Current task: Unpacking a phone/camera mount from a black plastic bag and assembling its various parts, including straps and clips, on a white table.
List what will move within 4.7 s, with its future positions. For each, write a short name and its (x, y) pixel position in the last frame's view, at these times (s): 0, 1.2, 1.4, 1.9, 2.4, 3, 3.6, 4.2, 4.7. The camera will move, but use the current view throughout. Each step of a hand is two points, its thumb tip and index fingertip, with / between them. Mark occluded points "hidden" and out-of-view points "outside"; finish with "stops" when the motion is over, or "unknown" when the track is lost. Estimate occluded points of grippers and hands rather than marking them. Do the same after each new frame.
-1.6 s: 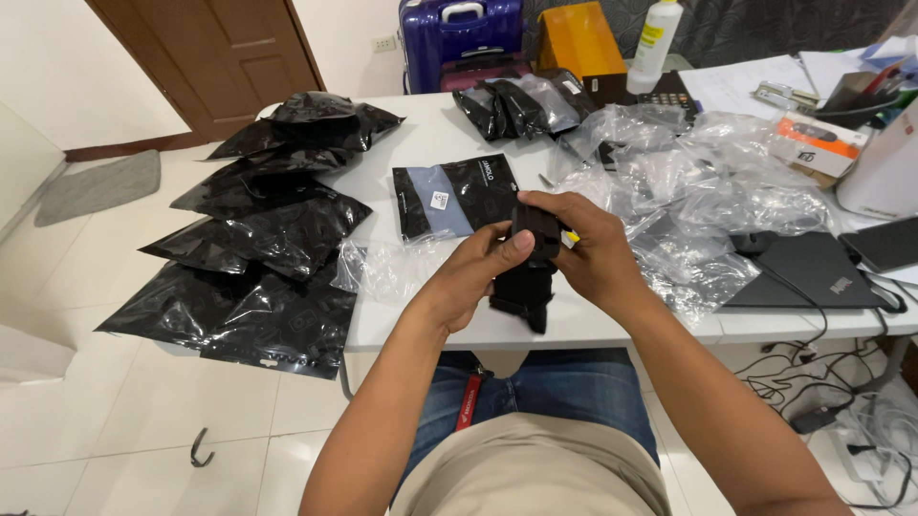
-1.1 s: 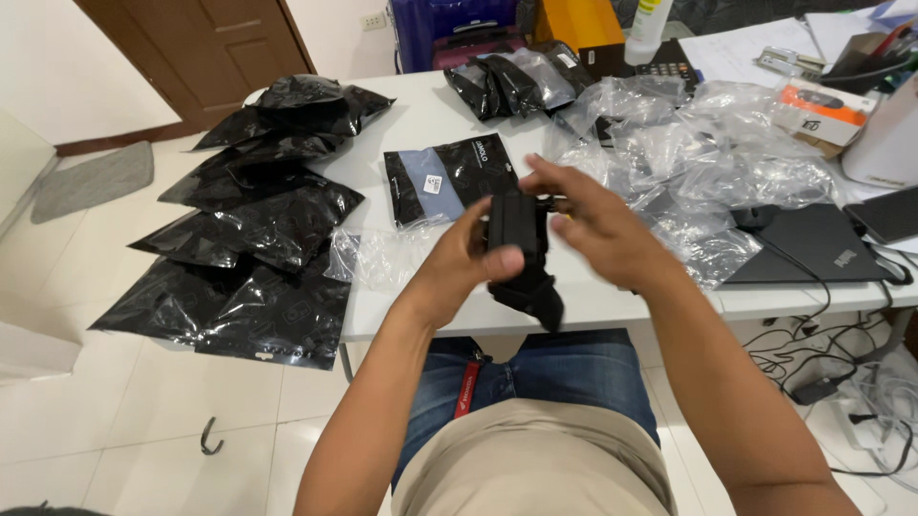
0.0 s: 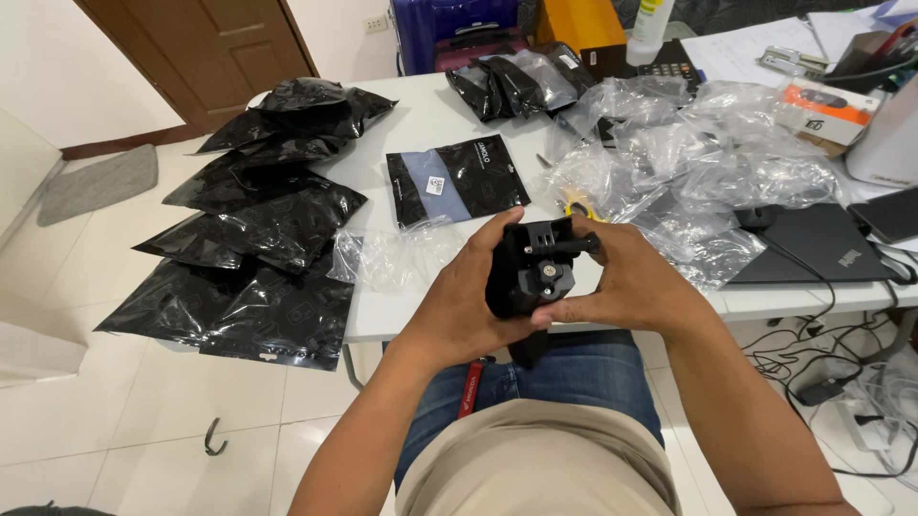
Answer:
black head strap with phone mount: (532, 275) (521, 290) (528, 267) (549, 238) (526, 235) (535, 231) (529, 269) (520, 290) (522, 291)
left hand: (540, 328)/(513, 209) (499, 228)/(507, 253) (491, 238)/(518, 253) (485, 266)/(500, 252) (525, 199)/(527, 211) (535, 182)/(532, 183) (526, 246)/(524, 235) (514, 278)/(506, 257) (504, 288)/(504, 263)
right hand: (538, 321)/(548, 256) (544, 286)/(523, 209) (557, 275)/(542, 213) (560, 214)/(566, 153) (528, 225)/(524, 175) (567, 182)/(547, 195) (540, 253)/(524, 237) (526, 282)/(523, 262) (538, 275)/(526, 259)

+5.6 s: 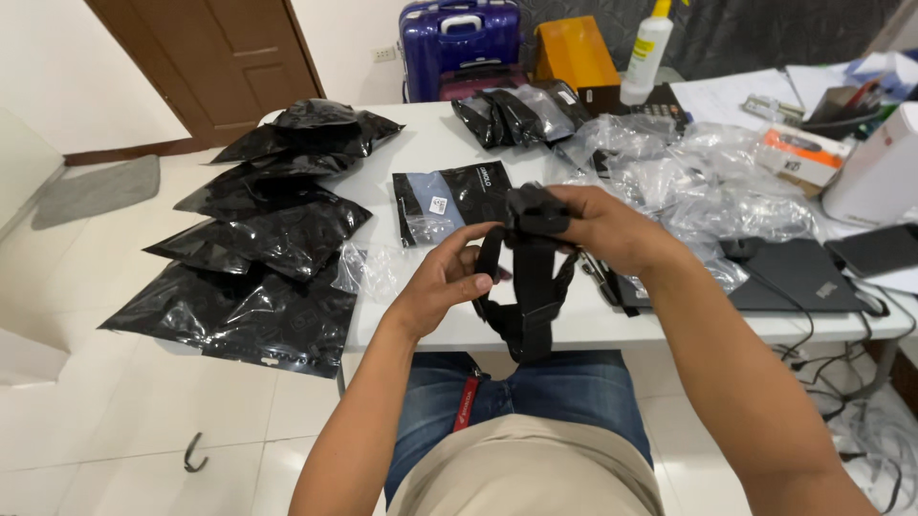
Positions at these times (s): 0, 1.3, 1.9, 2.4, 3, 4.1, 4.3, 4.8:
black head strap with phone mount: (531, 265) (525, 242) (524, 265) (485, 260) (520, 297) (554, 294) (550, 301) (508, 262)
left hand: (497, 280)/(502, 223) (466, 215)/(454, 221) (495, 228)/(471, 219) (463, 239)/(469, 230) (514, 278)/(517, 271) (518, 323)/(554, 241) (527, 319)/(566, 250) (506, 277)/(493, 248)
right hand: (522, 227)/(511, 220) (545, 223)/(530, 191) (524, 242)/(519, 205) (517, 270)/(525, 200) (551, 262)/(558, 245) (572, 253)/(554, 272) (566, 259)/(540, 280) (566, 265)/(537, 266)

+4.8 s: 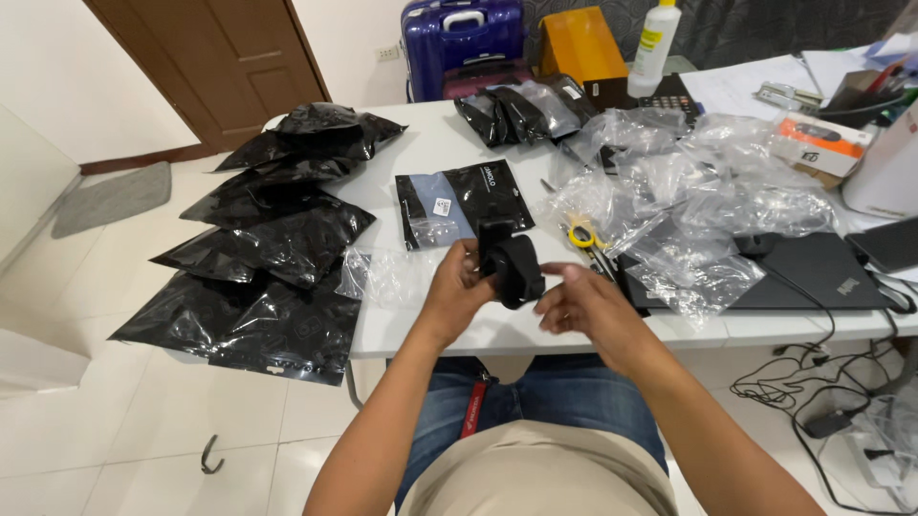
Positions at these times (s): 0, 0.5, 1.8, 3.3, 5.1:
black head strap with phone mount: (509, 265) (525, 281) (549, 275) (575, 279) (573, 254)
black zip pouch with clear window and white label: (462, 202) (462, 202) (462, 202) (476, 223) (562, 235)
left hand: (507, 281)/(493, 251) (526, 294)/(511, 270) (453, 282)/(432, 256) (515, 268)/(498, 250) (581, 310)/(588, 308)
right hand: (568, 268)/(539, 269) (545, 301)/(556, 278) (542, 292)/(557, 248) (569, 296)/(588, 258) (603, 286)/(610, 282)

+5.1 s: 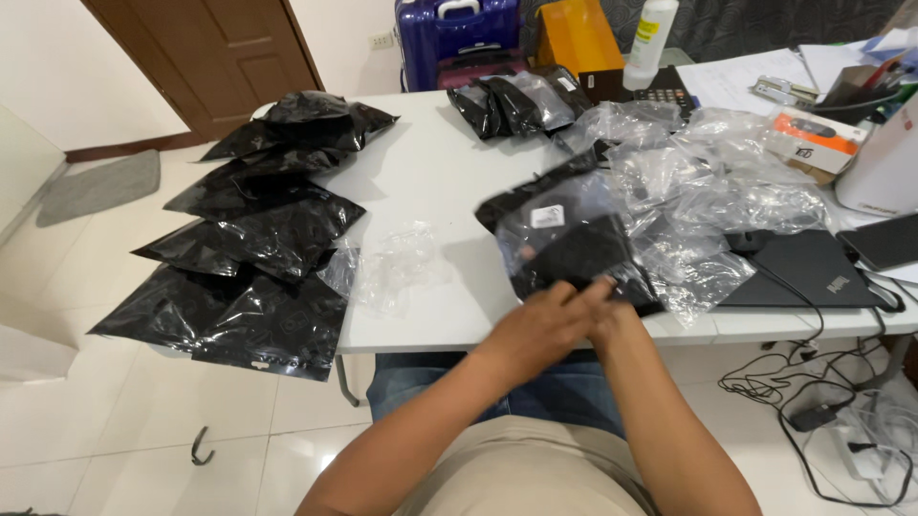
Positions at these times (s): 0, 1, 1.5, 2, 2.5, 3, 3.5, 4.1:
black zip pouch with clear window and white label: (565, 238) (528, 272) stops
left hand: (582, 313)/(589, 311) (490, 352)/(506, 326) (505, 357)/(510, 324) (508, 362)/(508, 323) (514, 371)/(515, 323) (517, 368)/(513, 325) (518, 376)/(512, 326) (519, 380)/(516, 327)
right hand: (603, 285)/(610, 281) (565, 345)/(558, 317) (540, 352)/(540, 326) (519, 353)/(519, 329) (529, 352)/(525, 326) (538, 352)/(533, 327) (553, 348)/(557, 326) (545, 362)/(536, 329)

